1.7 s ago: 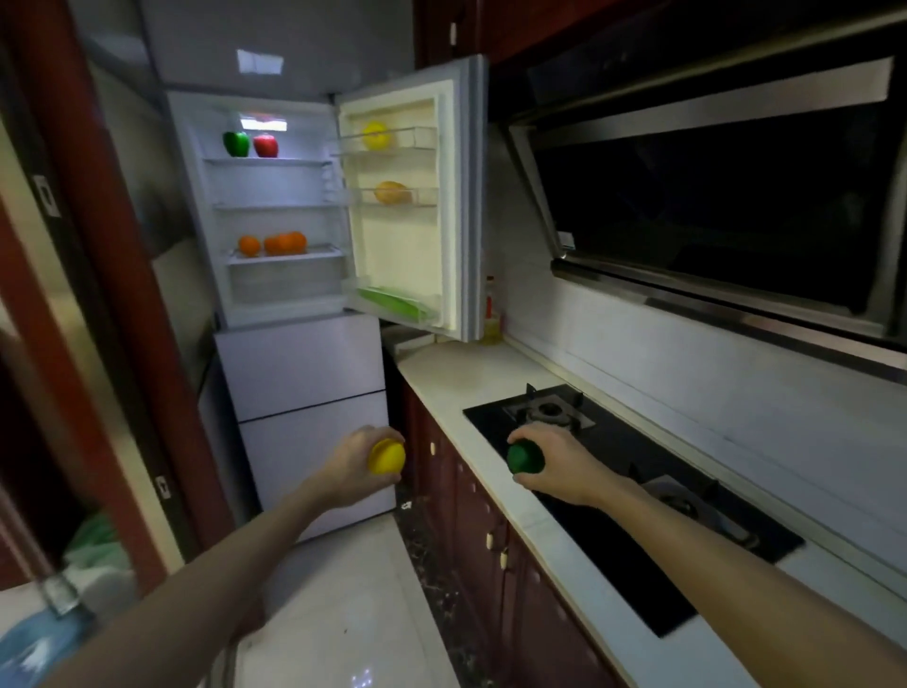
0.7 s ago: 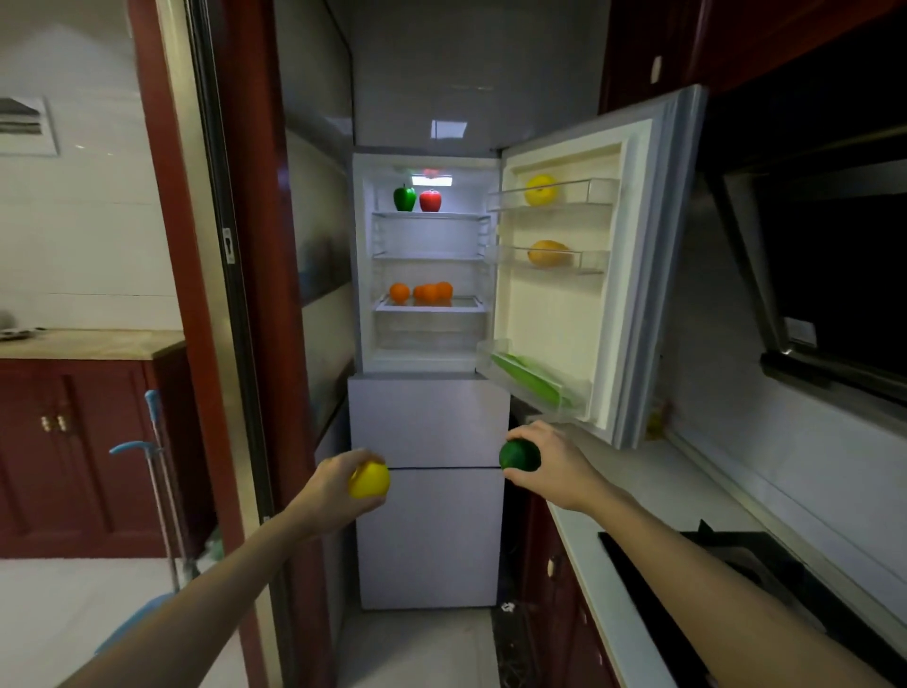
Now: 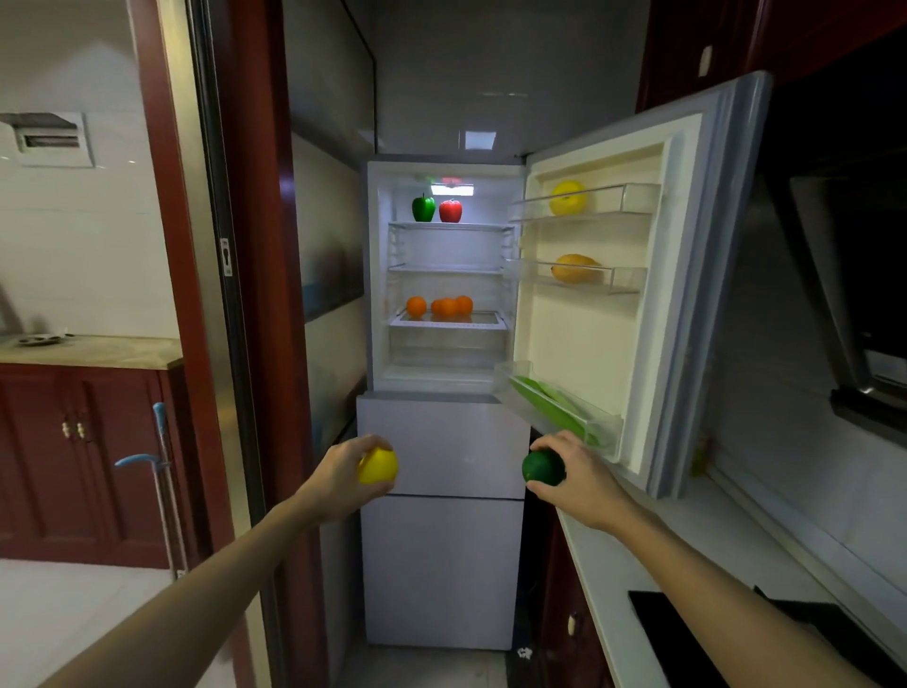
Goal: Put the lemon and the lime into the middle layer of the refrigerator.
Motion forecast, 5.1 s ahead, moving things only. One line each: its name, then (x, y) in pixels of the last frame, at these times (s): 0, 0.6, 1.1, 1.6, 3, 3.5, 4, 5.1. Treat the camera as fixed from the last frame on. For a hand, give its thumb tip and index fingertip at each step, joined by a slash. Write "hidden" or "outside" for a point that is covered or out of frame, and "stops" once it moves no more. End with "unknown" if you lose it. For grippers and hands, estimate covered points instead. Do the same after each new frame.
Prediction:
yellow lemon: (377, 467) (372, 384) (377, 353) (381, 334) (419, 276) (427, 258) stops
dark green lime: (543, 468) (485, 391) (464, 350) (464, 314) (456, 285) (455, 265) stops
left hand: (396, 486)/(395, 451) (384, 398)/(384, 376) (386, 366)/(387, 345) (389, 343)/(388, 324) (426, 284)/(425, 270) (433, 264)/(432, 250) (440, 260)/(438, 251) (427, 268)/(419, 255)
right hand: (529, 483)/(531, 455) (473, 402)/(475, 381) (452, 360)/(455, 342) (455, 322)/(458, 309) (450, 288)/(452, 273) (448, 269)/(452, 255) (447, 262)/(451, 254) (450, 268)/(459, 254)

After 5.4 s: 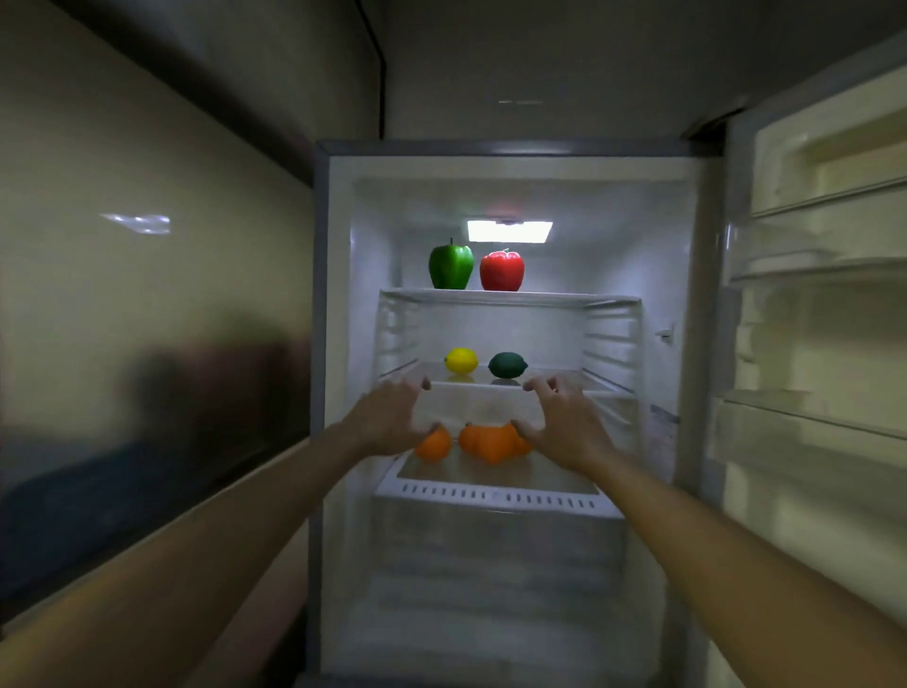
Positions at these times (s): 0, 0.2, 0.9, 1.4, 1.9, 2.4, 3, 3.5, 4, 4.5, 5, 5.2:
left hand: (443, 426)/(429, 389) (432, 451)/(418, 405) (367, 548)/(365, 515) outside/(370, 633) outside unknown
right hand: (512, 418)/(526, 381) (512, 446)/(526, 403) (489, 546)/(510, 485) outside/(541, 666) outside unknown

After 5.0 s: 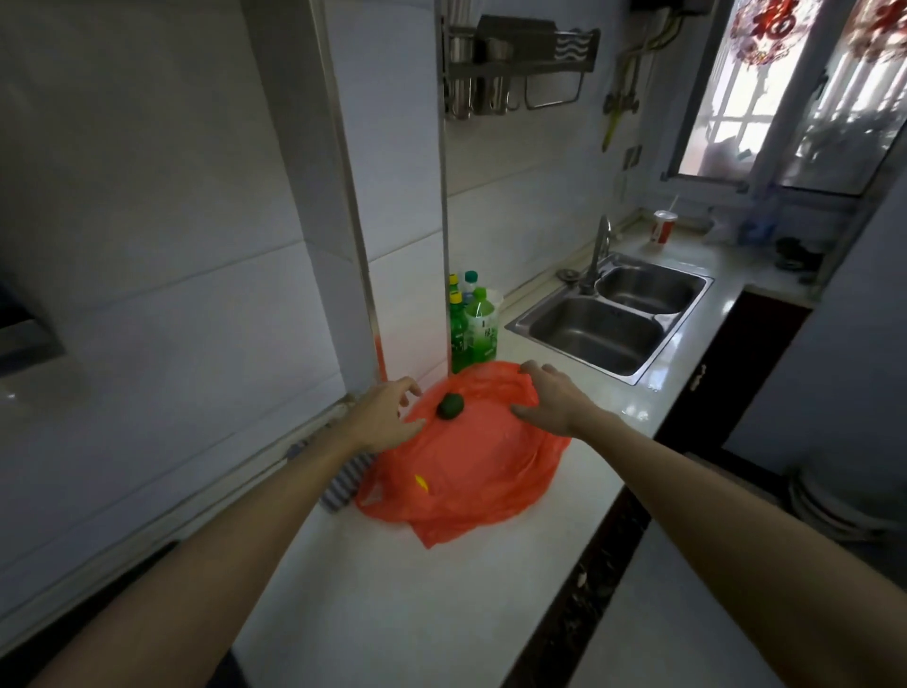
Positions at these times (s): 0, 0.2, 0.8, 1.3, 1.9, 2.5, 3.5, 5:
yellow lemon: (419, 484) (419, 484) (419, 484) (416, 489) (419, 479) (393, 470) outside hidden
dark green lime: (449, 406) (449, 406) (449, 406) (449, 406) (451, 409) (446, 403) outside hidden
left hand: (428, 421)/(421, 395) (446, 440)/(440, 414) (448, 459)/(427, 441) (431, 499)/(417, 473) (433, 486)/(421, 460) (413, 477)/(395, 449) outside unknown
right hand: (509, 408)/(521, 369) (503, 407)/(511, 372) (487, 423)/(484, 396) (457, 422)/(448, 401) (452, 417)/(444, 400) (448, 418)/(440, 399) outside unknown

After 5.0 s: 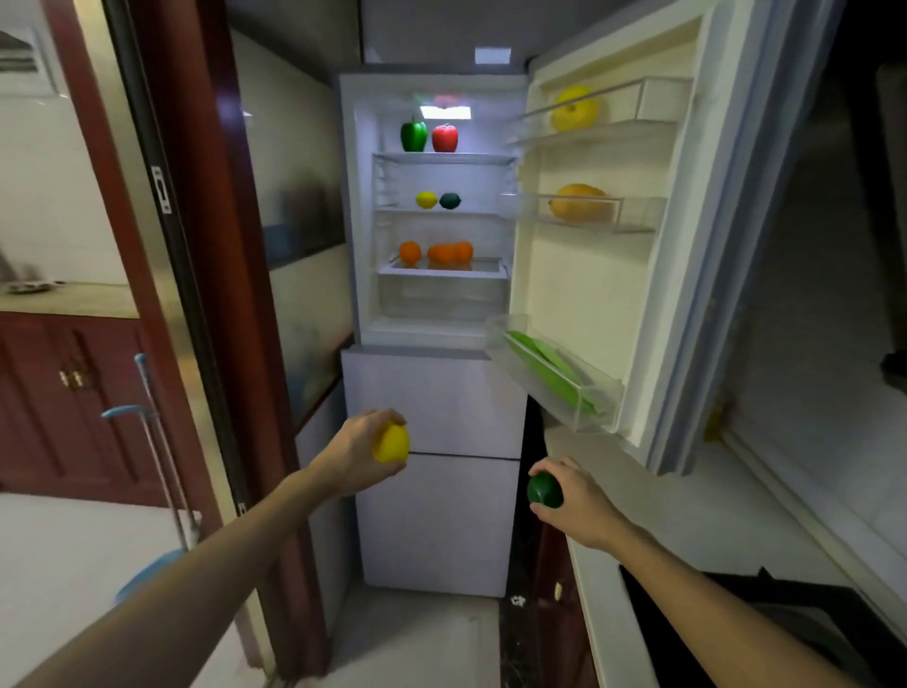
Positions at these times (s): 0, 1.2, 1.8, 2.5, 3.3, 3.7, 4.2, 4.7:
yellow lemon: (393, 444) (345, 349) (347, 313) (384, 251) (420, 194) (426, 197) stops
dark green lime: (544, 489) (457, 362) (439, 311) (442, 241) (446, 199) stops
left hand: (406, 463)/(402, 424) (351, 362)/(352, 336) (353, 322)/(354, 299) (390, 257)/(389, 239) (427, 201)/(421, 182) (431, 203)/(427, 186) stops
right hand: (532, 506)/(531, 478) (448, 372)/(446, 355) (431, 322)/(429, 306) (435, 249)/(433, 234) (438, 206)/(439, 192) stops

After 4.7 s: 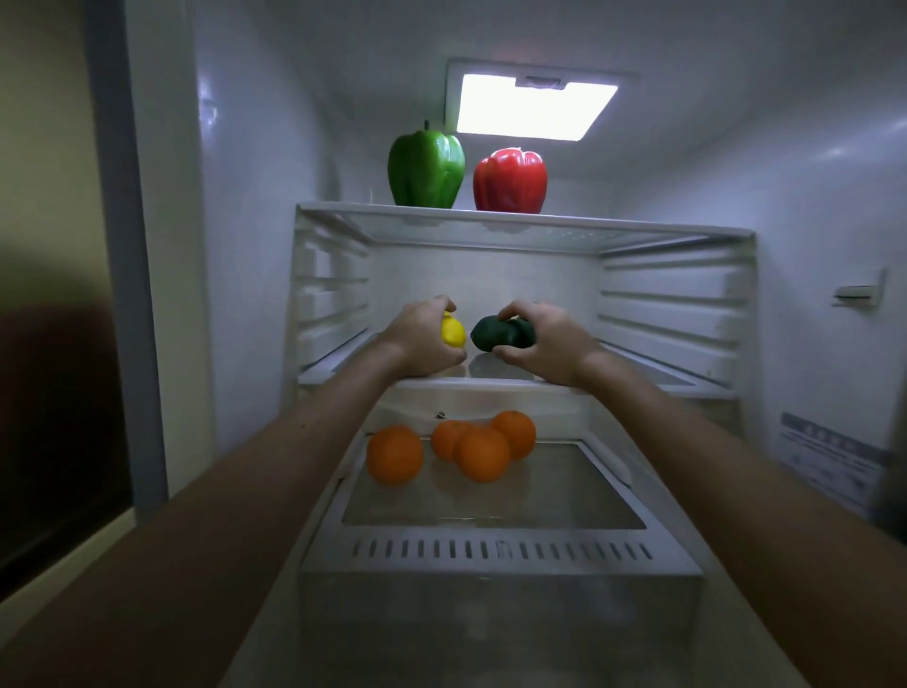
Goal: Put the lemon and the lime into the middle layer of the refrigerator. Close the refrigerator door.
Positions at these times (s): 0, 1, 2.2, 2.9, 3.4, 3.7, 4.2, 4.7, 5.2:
left hand: (466, 350)/(455, 306) (430, 515)/(409, 415) unknown
right hand: (495, 345)/(499, 314) (554, 486)/(561, 390) unknown

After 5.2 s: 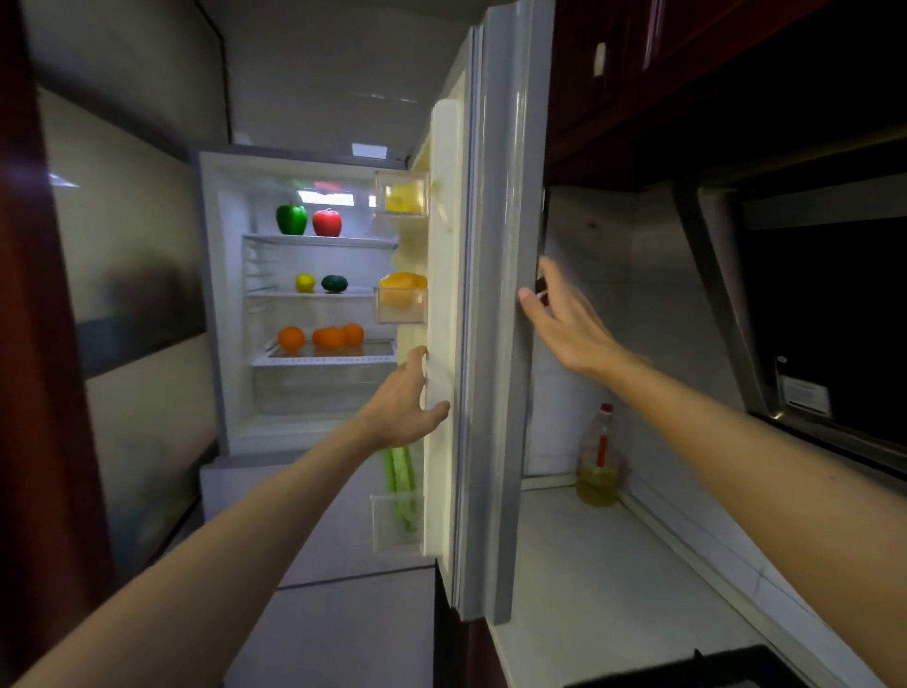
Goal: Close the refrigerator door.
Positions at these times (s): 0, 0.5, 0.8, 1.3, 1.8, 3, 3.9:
upper refrigerator door: (461, 312) (379, 314) (355, 304) (338, 295) (336, 295) (334, 286) (342, 292)
left hand: (450, 401)/(431, 349) (332, 383)/(324, 335) (278, 362)/(238, 296) (239, 360)/(177, 289) (213, 353)/(148, 289) (217, 333)/(177, 301) (222, 333)/(188, 305)
right hand: (518, 289)/(521, 261) (357, 252)/(387, 194) (256, 250)/(281, 162) (170, 255)/(193, 194) (209, 271)/(202, 227) (207, 270)/(200, 238) (216, 280)/(207, 247)

